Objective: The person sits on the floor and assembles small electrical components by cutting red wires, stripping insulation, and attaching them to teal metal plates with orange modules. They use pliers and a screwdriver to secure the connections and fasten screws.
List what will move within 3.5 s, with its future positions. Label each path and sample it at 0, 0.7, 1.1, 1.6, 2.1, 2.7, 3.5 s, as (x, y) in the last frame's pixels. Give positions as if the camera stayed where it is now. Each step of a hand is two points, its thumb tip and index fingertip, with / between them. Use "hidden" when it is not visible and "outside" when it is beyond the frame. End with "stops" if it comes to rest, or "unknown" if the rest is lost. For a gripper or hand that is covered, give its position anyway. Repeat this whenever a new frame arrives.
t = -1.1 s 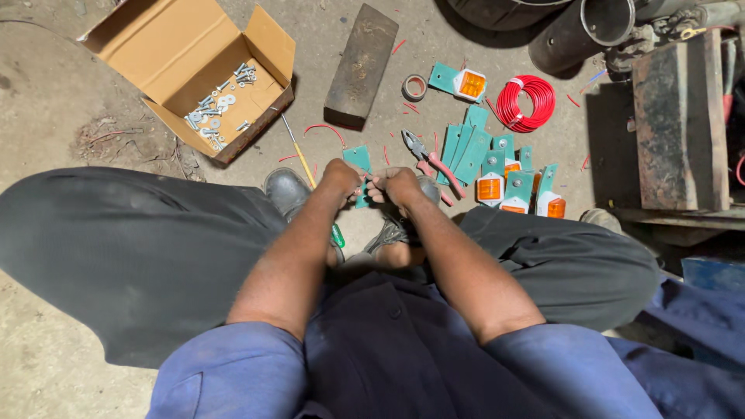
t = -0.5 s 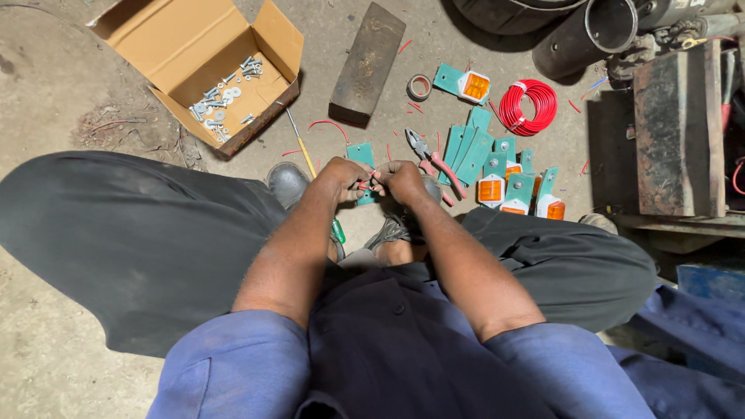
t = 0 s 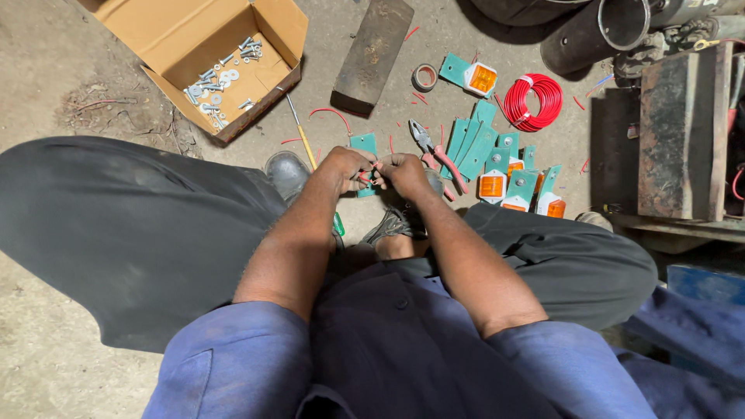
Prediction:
short red wire piece: (371, 173) (374, 160) stops
right hand: (370, 161)/(369, 166) (372, 145)/(368, 154) (378, 158)/(383, 152) (377, 154)/(370, 161) (373, 155)/(378, 160) (374, 154)/(377, 159) (369, 149)/(363, 156)

